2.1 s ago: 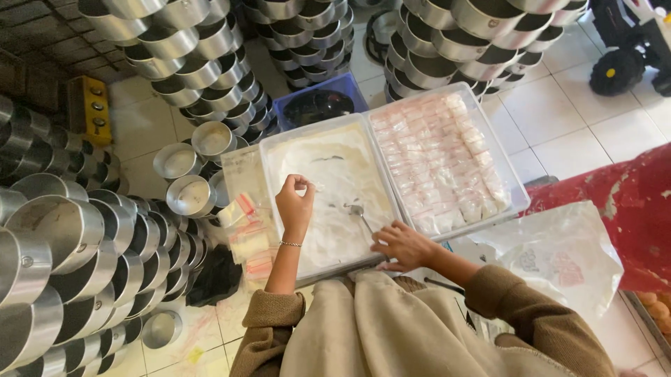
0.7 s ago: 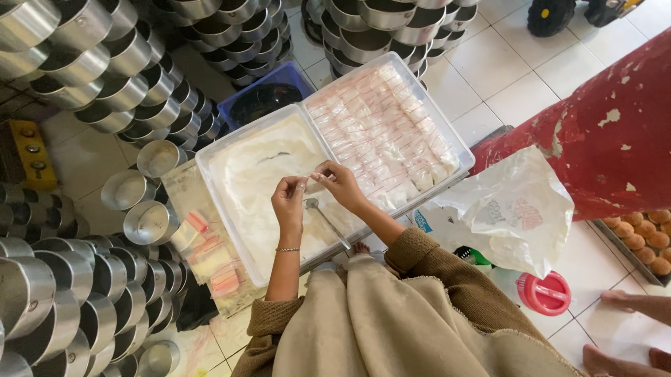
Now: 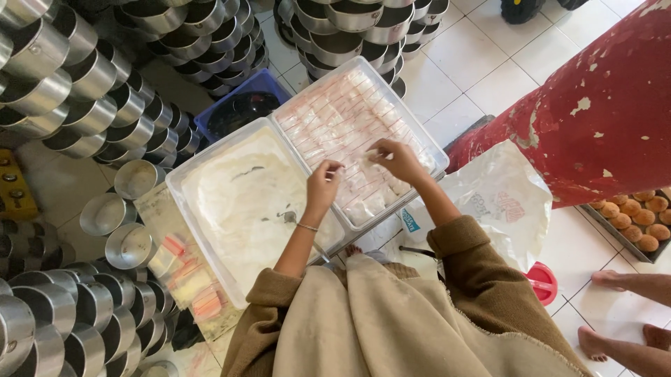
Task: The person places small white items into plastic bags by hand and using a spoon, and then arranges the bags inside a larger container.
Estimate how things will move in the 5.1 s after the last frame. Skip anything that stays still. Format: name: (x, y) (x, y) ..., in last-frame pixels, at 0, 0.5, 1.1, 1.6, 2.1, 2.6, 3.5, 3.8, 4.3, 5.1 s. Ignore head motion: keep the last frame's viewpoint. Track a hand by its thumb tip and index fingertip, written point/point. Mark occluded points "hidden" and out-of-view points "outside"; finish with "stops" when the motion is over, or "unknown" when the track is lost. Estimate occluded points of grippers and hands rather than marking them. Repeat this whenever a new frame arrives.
small clear zip bag: (354, 168) (373, 174) (367, 171) hidden hidden hidden hidden hidden hidden hidden
small clear zip bag: hidden hidden hidden hidden hidden hidden (194, 275) (193, 269) (208, 249) (261, 223)
left hand: (341, 170)/(341, 166) (368, 182)/(367, 180) (359, 186)/(364, 177) (312, 181)/(312, 179) (221, 245)/(219, 242) (208, 288)/(202, 289) (207, 281)/(206, 283) (203, 277)/(201, 278) (209, 244)/(209, 246) (259, 216)/(257, 220)
right hand: (371, 160)/(369, 150) (381, 168)/(380, 161) (371, 172)/(372, 155) (359, 159)/(358, 144) (241, 233)/(240, 232) (208, 268)/(210, 274) (201, 273)/(202, 264) (188, 260)/(189, 256) (206, 249)/(203, 240) (263, 217)/(267, 213)

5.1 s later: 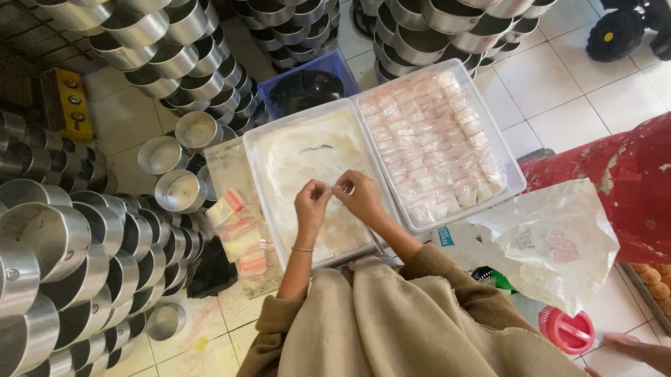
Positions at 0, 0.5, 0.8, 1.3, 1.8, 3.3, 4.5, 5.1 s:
metal spoon: (372, 237) (372, 237) (364, 220) (363, 212) (344, 167) (325, 157) hidden (310, 146)
small clear zip bag: (331, 194) (336, 191) (322, 197) (294, 206) (288, 208) (291, 185) (290, 188) (294, 192)
left hand: (331, 187)/(328, 191) (331, 189)/(333, 184) (316, 196)/(317, 194) (290, 199)/(290, 195) (283, 207)/(284, 201) (284, 182)/(282, 183) (290, 183)/(286, 185) (285, 185)/(282, 187)
right hand: (336, 189)/(340, 185) (340, 186)/(345, 182) (359, 210)/(350, 209) (366, 226)/(363, 223) (352, 162)/(350, 156) (349, 134)/(340, 142) (289, 187)/(290, 182) (324, 131)/(321, 132)

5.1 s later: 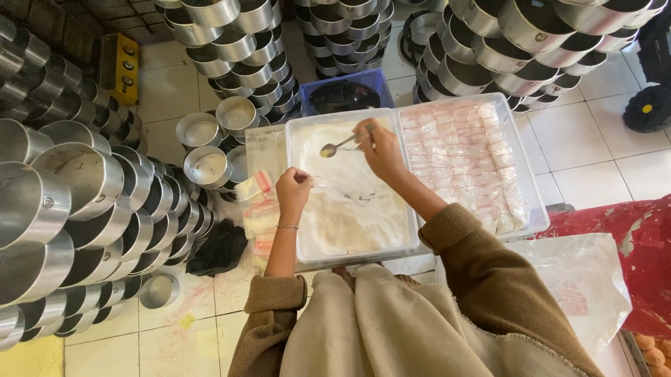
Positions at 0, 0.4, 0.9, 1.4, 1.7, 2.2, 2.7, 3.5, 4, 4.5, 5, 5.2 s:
metal spoon: (347, 140) (340, 149) (353, 146) (357, 150) (351, 153) (345, 149) (356, 179) (372, 221) (375, 229) stops
small clear zip bag: (317, 184) (310, 190) (309, 185) (318, 180) (322, 179) (322, 182) (315, 179) (315, 177) (331, 189) (341, 185) stops
left hand: (310, 176)/(307, 177) (305, 185)/(301, 184) (303, 180)/(300, 181) (312, 174)/(309, 174) (315, 172)/(313, 171) (315, 176)/(313, 172) (316, 170)/(313, 170) (311, 168)/(310, 174) (326, 181)/(323, 186) (335, 185)/(333, 175) (334, 179)/(333, 179) (334, 176)/(332, 179)
right hand: (362, 129)/(359, 131) (352, 141)/(347, 143) (372, 134)/(363, 138) (383, 132)/(371, 139) (369, 130)/(363, 140) (358, 127)/(354, 137) (329, 181)/(323, 175) (383, 256)/(372, 248) (364, 202)/(365, 184) (351, 182)/(351, 180) (347, 178)/(349, 174) (347, 176)/(350, 174)

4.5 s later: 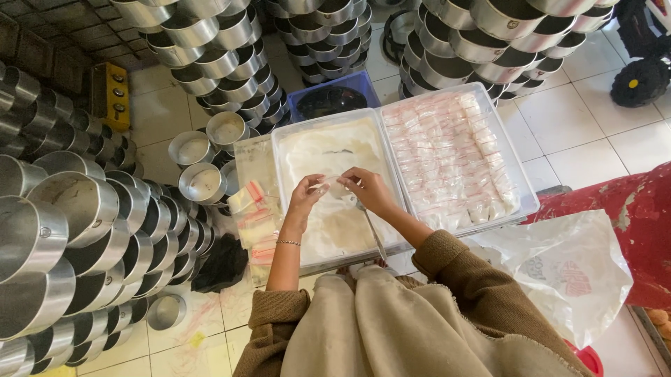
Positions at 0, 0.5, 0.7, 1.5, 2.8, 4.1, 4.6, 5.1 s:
small clear zip bag: (332, 186) (330, 185) (331, 184) (373, 182) (453, 203) hidden hidden hidden
left hand: (327, 187)/(324, 178) (325, 181)/(324, 182) (325, 179)/(323, 181) (368, 173)/(366, 170) (450, 200)/(448, 194) (380, 184)/(377, 181) (270, 214)/(268, 215) (260, 232)/(251, 232)
right hand: (342, 182)/(342, 181) (337, 178)/(339, 175) (337, 177)/(340, 175) (377, 180)/(377, 176) (462, 196)/(461, 190) (422, 174)/(423, 167) (292, 211)/(302, 208) (260, 222)/(255, 219)

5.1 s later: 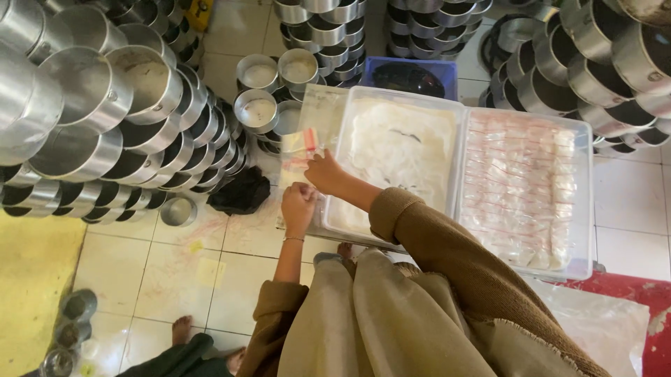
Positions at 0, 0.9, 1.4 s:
small clear zip bag: hidden (312, 177) (329, 175)
left hand: (316, 192)/(307, 188) (317, 187)/(306, 180) (326, 179)/(327, 180)
right hand: (317, 182)/(313, 177) (319, 173)/(320, 172) (338, 169)/(338, 168)

